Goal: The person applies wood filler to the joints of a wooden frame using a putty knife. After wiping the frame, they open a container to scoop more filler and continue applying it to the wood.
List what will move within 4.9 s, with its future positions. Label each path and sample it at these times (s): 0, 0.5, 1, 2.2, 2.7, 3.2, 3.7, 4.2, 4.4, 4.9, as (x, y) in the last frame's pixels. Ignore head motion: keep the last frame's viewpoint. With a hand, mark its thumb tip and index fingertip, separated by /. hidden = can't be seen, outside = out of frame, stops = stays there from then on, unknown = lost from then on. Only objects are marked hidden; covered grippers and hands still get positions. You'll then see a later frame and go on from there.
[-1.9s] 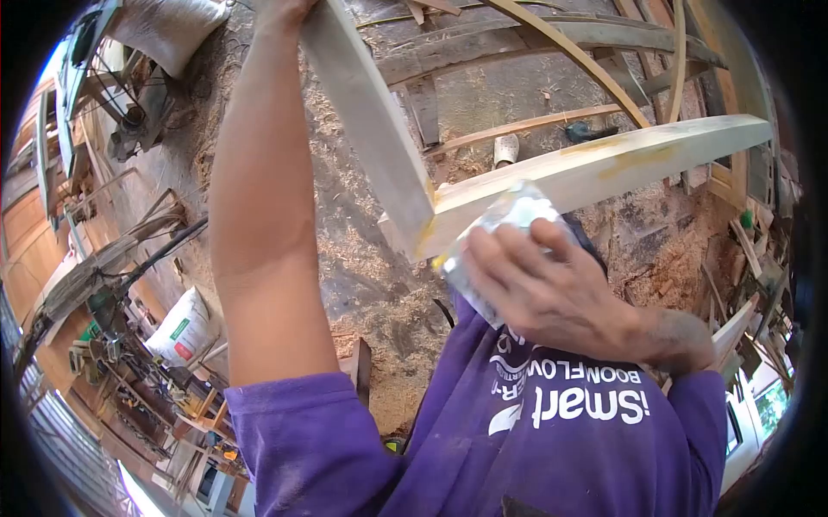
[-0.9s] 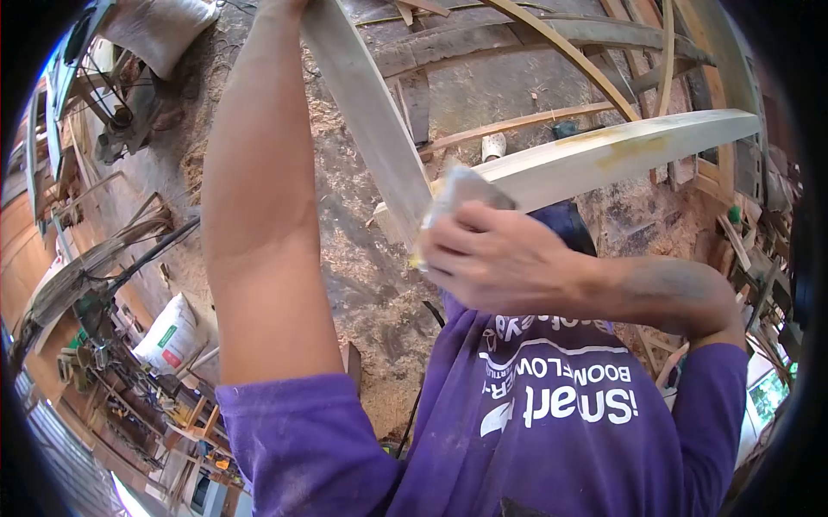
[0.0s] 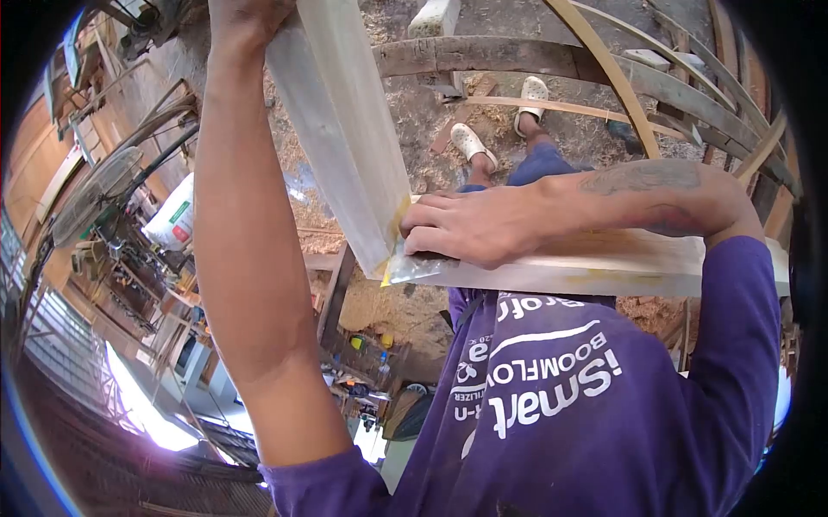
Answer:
metal putty knife: (414, 265) (433, 190) (421, 235) (433, 216) (420, 208) (514, 162) (724, 373) (629, 301) (635, 262) (564, 235)
right hand: (441, 254)/(417, 253) (457, 192)/(425, 201) (447, 224)/(415, 225) (436, 179)/(437, 194) (415, 179)/(405, 193) (530, 128)/(518, 137) (703, 373)/(715, 365) (624, 283)/(648, 321) (625, 248)/(659, 282) (558, 227)/(579, 223)

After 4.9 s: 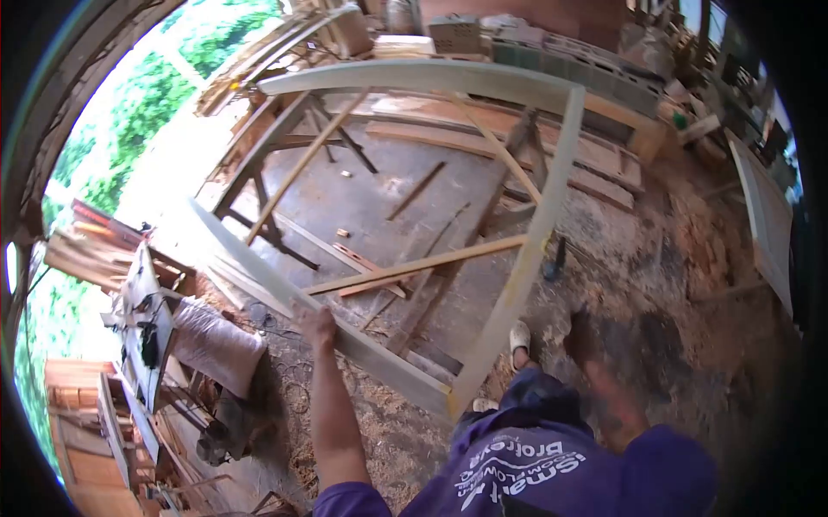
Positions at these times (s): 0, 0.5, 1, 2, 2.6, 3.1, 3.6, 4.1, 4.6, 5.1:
metal putty knife: (576, 330) (541, 247) (561, 258) (460, 368) (455, 385) (454, 358) (449, 387) (440, 329) (445, 372) (444, 373)
left hand: (320, 309)/(290, 297) (320, 304)/(298, 300) (322, 304)/(290, 297) (297, 330)/(284, 318) (319, 306)/(290, 298) (320, 306)/(289, 297) (324, 328)/(311, 316) (318, 320)/(309, 318) (314, 326)/(315, 316) (323, 304)/(294, 295)
right hand: (567, 333)/(569, 314) (566, 227)/(540, 234) (580, 239)/(568, 249) (451, 354)/(456, 364) (441, 373)/(450, 379) (445, 344)/(452, 354) (437, 374)/(449, 388) (442, 325)/(448, 334) (455, 367)/(460, 373) (452, 370)/(459, 376)

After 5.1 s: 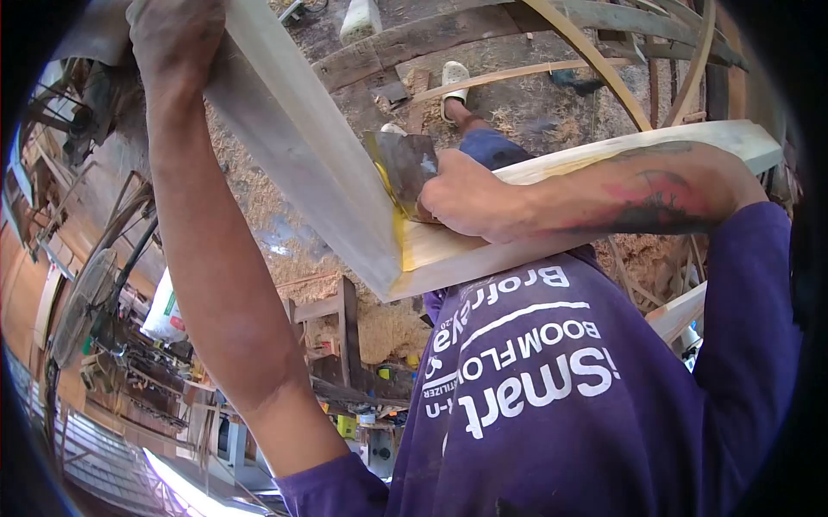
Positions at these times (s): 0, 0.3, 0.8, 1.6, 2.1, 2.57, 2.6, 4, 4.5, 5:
metal putty knife: (404, 172) (395, 188) (407, 149) (393, 217) (393, 163) (387, 196) (391, 207) (415, 193) (496, 260) (524, 320)
right hand: (423, 190)/(421, 184) (426, 232)/(423, 222) (439, 173)/(434, 173) (439, 233)/(431, 226) (428, 179)/(418, 179) (425, 231)/(409, 232) (422, 241)/(405, 242) (459, 231)/(450, 237) (505, 298)/(496, 274) (517, 347)/(516, 303)

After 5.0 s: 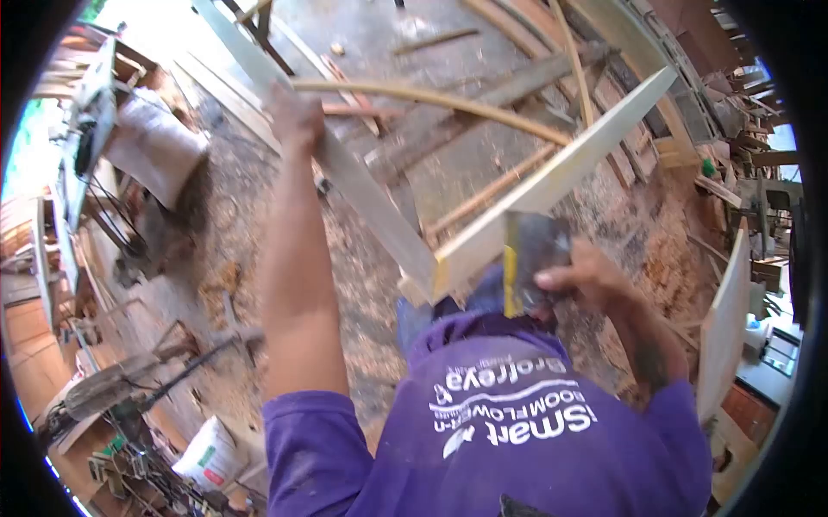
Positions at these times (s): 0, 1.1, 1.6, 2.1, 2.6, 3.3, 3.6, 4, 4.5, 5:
metal putty knife: (536, 262) (684, 258) (684, 194) (701, 117) (709, 82) (694, 59) (697, 77) (674, 82) (676, 76) (666, 29)
left hand: (315, 97)/(272, 83) (304, 156)/(268, 161) (304, 168)/(263, 172) (507, 53)/(485, 40) (635, 121)/(615, 95) (634, 119)/(621, 95) (632, 121)/(620, 103) (634, 126)/(627, 105) (639, 128)/(628, 109) (655, 119)/(630, 104)
right hand: (542, 280)/(526, 262) (691, 259)/(687, 253) (688, 195)/(684, 191) (706, 117)/(699, 115) (714, 84)/(708, 79) (697, 63)/(693, 57) (701, 82)/(695, 71) (683, 92)/(671, 74) (685, 82)/(676, 73) (672, 30)/(665, 29)

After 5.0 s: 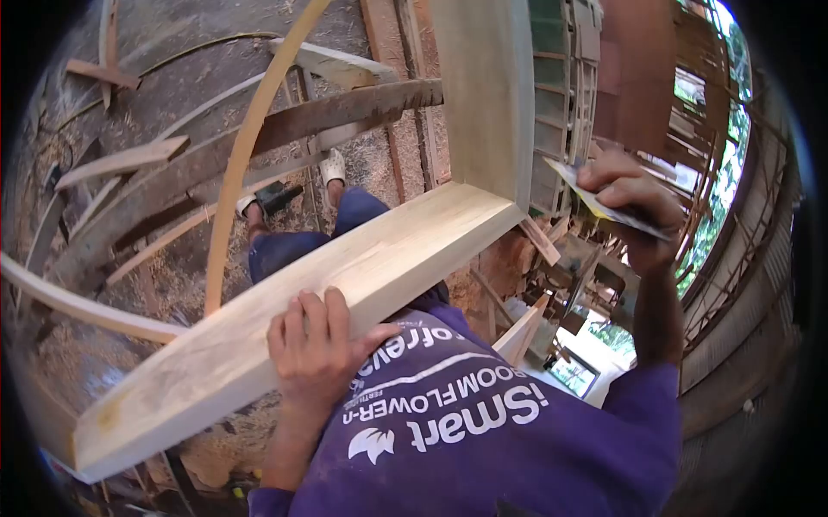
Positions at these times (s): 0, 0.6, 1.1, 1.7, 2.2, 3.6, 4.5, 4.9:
metal putty knife: (598, 203) (498, 167) (490, 170) (496, 177) (472, 166) (511, 181) (504, 179) (479, 181)
left hand: (379, 322)/(328, 291) (267, 316)/(238, 315) (268, 343)/(239, 348) (272, 336)/(253, 325) (282, 337)/(264, 328) (278, 334)/(260, 324) stops
right hand: (614, 223)/(598, 200) (498, 143)/(491, 181) (492, 143)/(482, 189) (489, 159)/(478, 178) (469, 153)/(458, 167) (497, 168)/(489, 178) (497, 157)/(489, 176) (473, 164)/(469, 179)

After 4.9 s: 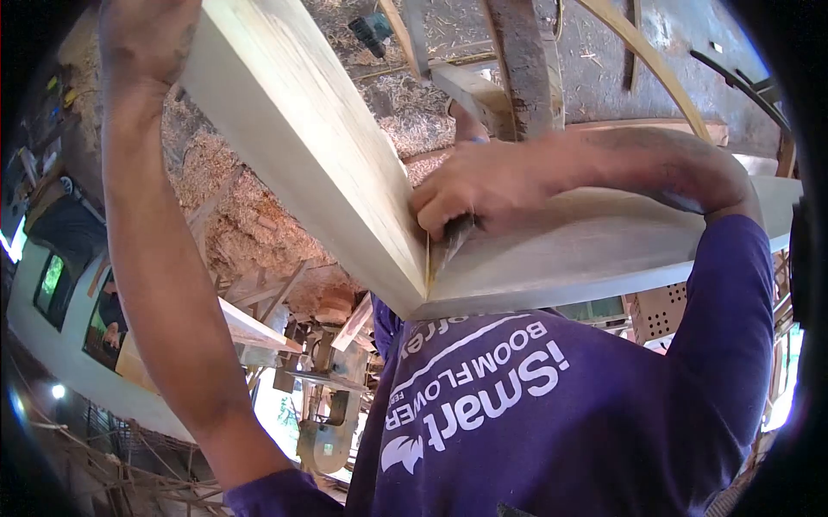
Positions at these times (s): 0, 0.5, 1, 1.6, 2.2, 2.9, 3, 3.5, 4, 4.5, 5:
metal putty knife: (449, 246) (475, 193) (444, 260) (486, 120) (599, 168) (540, 451) (524, 409) (522, 366) (535, 236) (499, 231) (482, 322)
right hand: (471, 234)/(450, 231) (503, 168)/(475, 176) (478, 245)/(437, 267) (515, 110)/(496, 115) (633, 159)/(613, 148) (561, 498)/(539, 430) (501, 411)/(515, 395) (513, 372)/(520, 357) (533, 237)/(531, 233) (492, 234)/(488, 232) (502, 306)/(506, 299)

